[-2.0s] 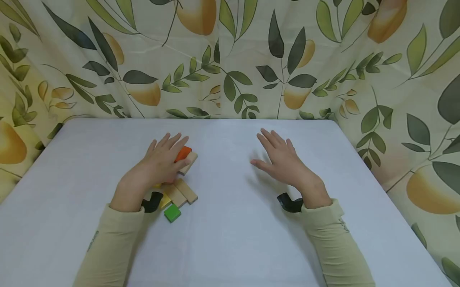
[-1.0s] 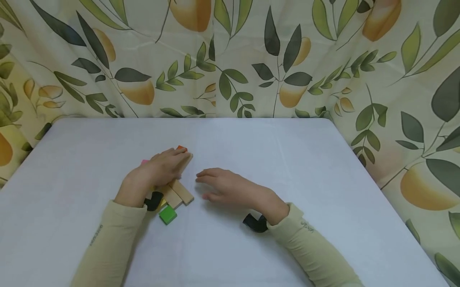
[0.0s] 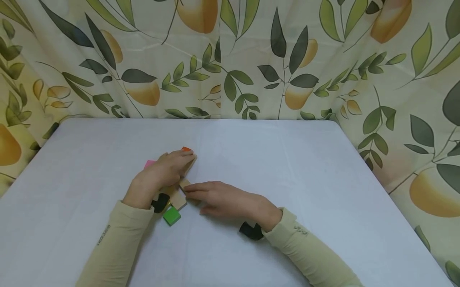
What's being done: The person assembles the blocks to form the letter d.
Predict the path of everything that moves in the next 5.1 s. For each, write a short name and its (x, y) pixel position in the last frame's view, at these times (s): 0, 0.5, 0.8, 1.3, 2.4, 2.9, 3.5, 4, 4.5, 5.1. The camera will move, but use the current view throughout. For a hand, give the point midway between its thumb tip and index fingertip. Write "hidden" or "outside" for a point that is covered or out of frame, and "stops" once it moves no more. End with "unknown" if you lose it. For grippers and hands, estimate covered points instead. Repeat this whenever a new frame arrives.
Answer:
plain wooden block: (188, 189) (198, 192) (202, 193) (215, 190) (235, 187) (236, 186) (238, 186) (240, 186) (241, 186) (243, 189)
plain wooden block: (189, 164) (190, 165) (189, 165) (194, 166) (199, 168) (205, 168) (217, 169) (221, 169) (230, 167) (233, 165)
left hand: (195, 165) (196, 164) (197, 165) (203, 169) (208, 172) (213, 173) (226, 173) (230, 170) (234, 169) (236, 167)
right hand: (201, 202) (209, 197) (211, 195) (222, 192) (242, 189) (244, 189) (248, 189) (248, 188) (249, 189) (251, 191)

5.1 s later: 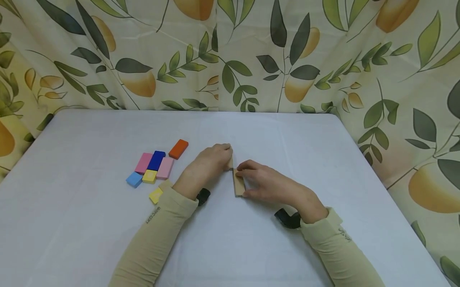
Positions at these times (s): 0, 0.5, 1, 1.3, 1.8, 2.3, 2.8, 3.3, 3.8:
plain wooden block: (230, 159) (235, 159) (236, 158) (237, 158) (239, 156) (239, 156) (242, 155) stops
left hand: (233, 162) (239, 163) (238, 161) (241, 160) (243, 162) (243, 161) (245, 161) stops

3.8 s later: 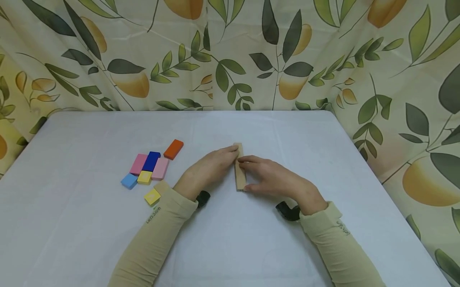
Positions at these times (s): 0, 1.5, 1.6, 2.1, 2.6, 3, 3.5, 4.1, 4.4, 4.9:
plain wooden block: (162, 187) (162, 187) (162, 187) (162, 187) (166, 193) (169, 196) (181, 196) (200, 195) (207, 195) (220, 195)
left hand: (242, 157) (197, 154) (195, 156) (185, 170) (184, 190) (184, 195) (193, 192) (208, 191) (215, 192) (228, 192)

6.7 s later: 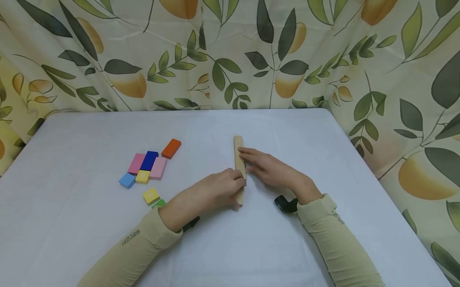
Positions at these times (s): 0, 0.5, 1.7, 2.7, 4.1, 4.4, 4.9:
plain wooden block: (240, 195) (240, 192) (244, 186) (244, 181) stops
orange block: (171, 148) (171, 148) (171, 148) (171, 148) (173, 146) (175, 147) (182, 150)
left hand: (248, 197) (246, 195) (248, 184) (248, 177) (185, 152) (183, 150) (190, 151)

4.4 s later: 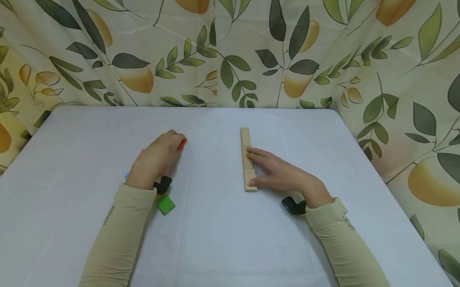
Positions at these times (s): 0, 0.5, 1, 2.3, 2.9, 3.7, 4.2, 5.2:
orange block: (182, 144) (189, 148) (198, 158) (211, 176) (221, 186) (231, 201) (242, 206) (251, 204)
left hand: (190, 148) (196, 149) (206, 160) (219, 176) (228, 186) (239, 201) (249, 207) (257, 204)

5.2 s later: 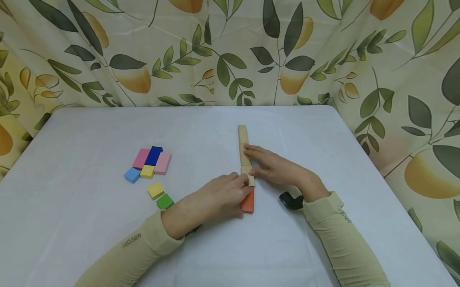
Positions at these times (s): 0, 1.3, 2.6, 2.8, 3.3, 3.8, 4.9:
light pink block: (162, 163) (162, 163) (162, 163) (162, 163) (166, 161) (167, 160) (182, 160)
left hand: (254, 200) (242, 189) (177, 156) (176, 158) (173, 162) (172, 159) (187, 162)
right hand: (254, 161) (252, 165) (251, 170) unknown

